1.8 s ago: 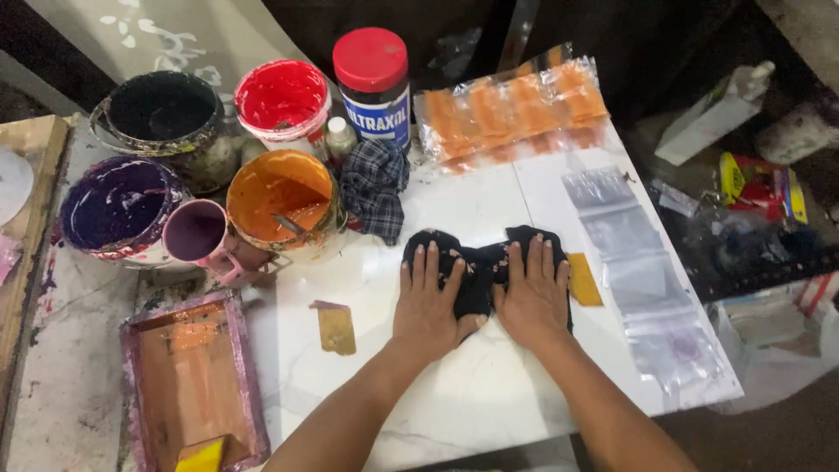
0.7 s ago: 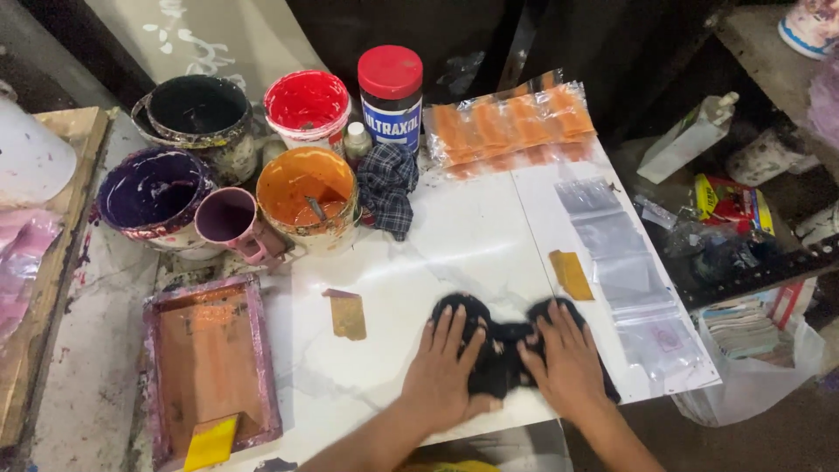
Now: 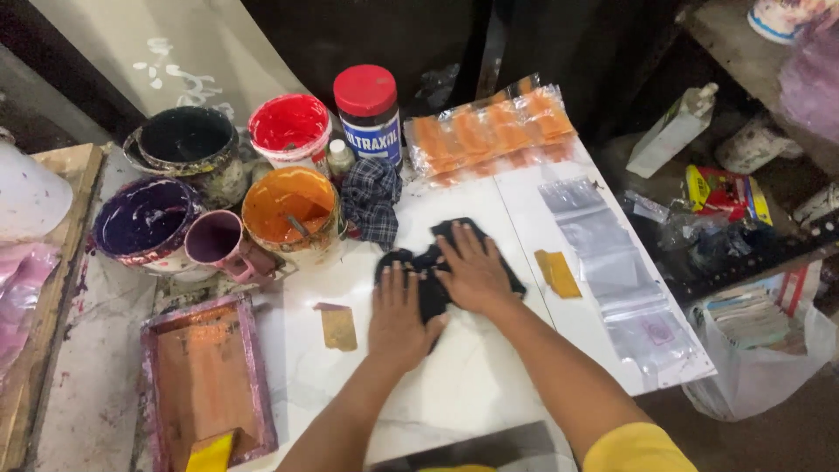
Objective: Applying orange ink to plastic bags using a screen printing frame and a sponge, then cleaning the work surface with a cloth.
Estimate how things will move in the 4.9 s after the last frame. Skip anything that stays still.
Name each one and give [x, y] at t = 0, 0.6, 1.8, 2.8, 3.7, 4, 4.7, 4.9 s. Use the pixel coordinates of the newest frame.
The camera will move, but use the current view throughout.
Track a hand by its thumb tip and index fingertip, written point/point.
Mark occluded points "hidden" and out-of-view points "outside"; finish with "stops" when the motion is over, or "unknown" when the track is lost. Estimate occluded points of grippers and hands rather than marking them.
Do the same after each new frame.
black cloth with pink spots: [439, 269] [428, 380] [445, 356] [440, 377] [392, 385] [461, 373] [400, 358] [394, 379]
left hand: [450, 318]/[413, 277] [428, 425]/[397, 363] [441, 381]/[407, 325] [429, 419]/[402, 355] [382, 436]/[356, 393] [392, 418]/[363, 368] [414, 387]/[404, 354] [375, 393]/[376, 377]
right hand: [438, 273]/[440, 240] [428, 424]/[432, 368] [441, 394]/[445, 339] [438, 426]/[429, 362] [376, 413]/[362, 373] [485, 371]/[471, 355] [386, 283]/[380, 254] [364, 236]/[360, 186]

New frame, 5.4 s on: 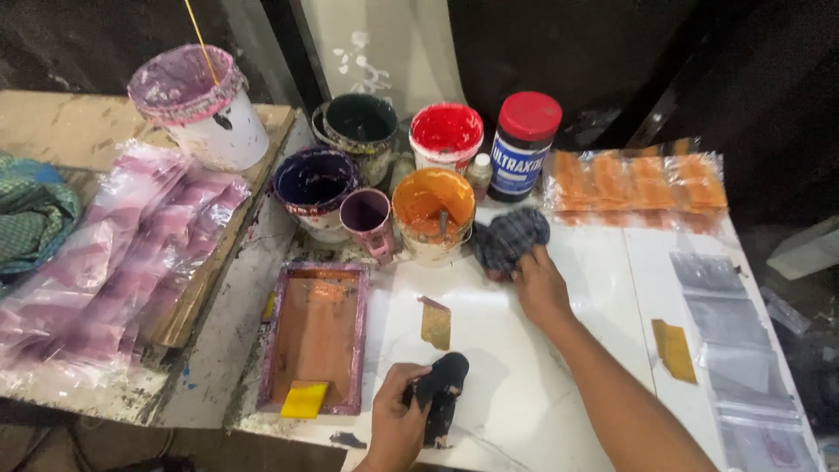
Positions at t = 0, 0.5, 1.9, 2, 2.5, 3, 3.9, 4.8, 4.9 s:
black cloth with pink spots: [439, 393] [425, 387] [409, 375] [400, 377] [365, 372] [400, 370] [419, 369] [407, 362] [415, 367]
dark plaid cloth: [511, 240] [533, 307] [607, 285] [584, 275] [493, 369] [618, 432] [657, 427] [604, 362] [623, 337]
left hand: [420, 393]/[431, 374] [410, 388]/[411, 366] [390, 373]/[390, 351] [381, 380]/[380, 356] [338, 375]/[344, 354] [376, 371]/[379, 351] [396, 374]/[398, 350] [389, 369]/[391, 344] [396, 372]/[398, 348]
right hand: [517, 273]/[523, 276] [519, 315]/[532, 276] [578, 287]/[599, 259] [547, 274]/[569, 246] [455, 384]/[465, 344] [586, 445]/[588, 404] [660, 415]/[654, 369] [584, 376]/[600, 335] [611, 336]/[637, 306]

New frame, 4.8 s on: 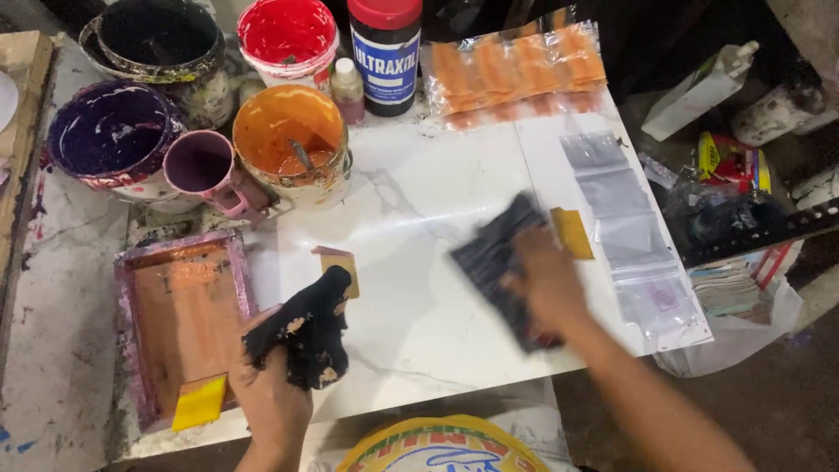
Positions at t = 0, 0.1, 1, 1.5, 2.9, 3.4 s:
black cloth with pink spots: [307, 330] [316, 333] [330, 335] [333, 331] [349, 319] [407, 169]
dark plaid cloth: [511, 269] [526, 238] [436, 243] [430, 308] [380, 109] [395, 107]
left hand: [286, 345]/[281, 316] [294, 345]/[290, 319] [308, 348]/[300, 316] [311, 339]/[310, 310] [329, 333]/[331, 303] [396, 174]/[389, 156]
right hand: [497, 284]/[507, 240] [517, 238]/[537, 202] [426, 246]/[443, 204] [483, 377]/[464, 307] [365, 152]/[369, 125] [443, 140]/[439, 123]

